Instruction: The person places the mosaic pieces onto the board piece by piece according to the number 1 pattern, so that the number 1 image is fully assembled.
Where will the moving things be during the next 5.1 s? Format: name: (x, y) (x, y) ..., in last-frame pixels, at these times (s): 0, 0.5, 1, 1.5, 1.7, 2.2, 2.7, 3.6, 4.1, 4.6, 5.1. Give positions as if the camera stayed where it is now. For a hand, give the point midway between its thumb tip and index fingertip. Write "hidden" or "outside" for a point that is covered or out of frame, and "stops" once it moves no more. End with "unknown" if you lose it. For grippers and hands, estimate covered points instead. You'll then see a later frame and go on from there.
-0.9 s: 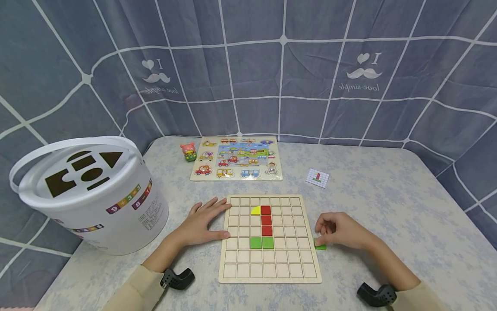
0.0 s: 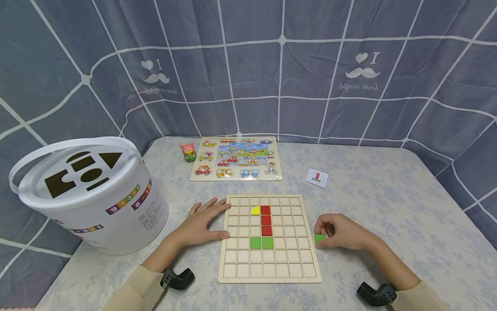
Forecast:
green square mosaic tile: (321, 238) (319, 236) (317, 237) (314, 232) (308, 231) (301, 231) (293, 232) (283, 234) (279, 239) stops
right hand: (316, 242) (315, 240) (311, 234) (306, 227) (301, 226) (294, 226) (286, 227) (275, 230) (273, 236) (273, 241) (274, 244)

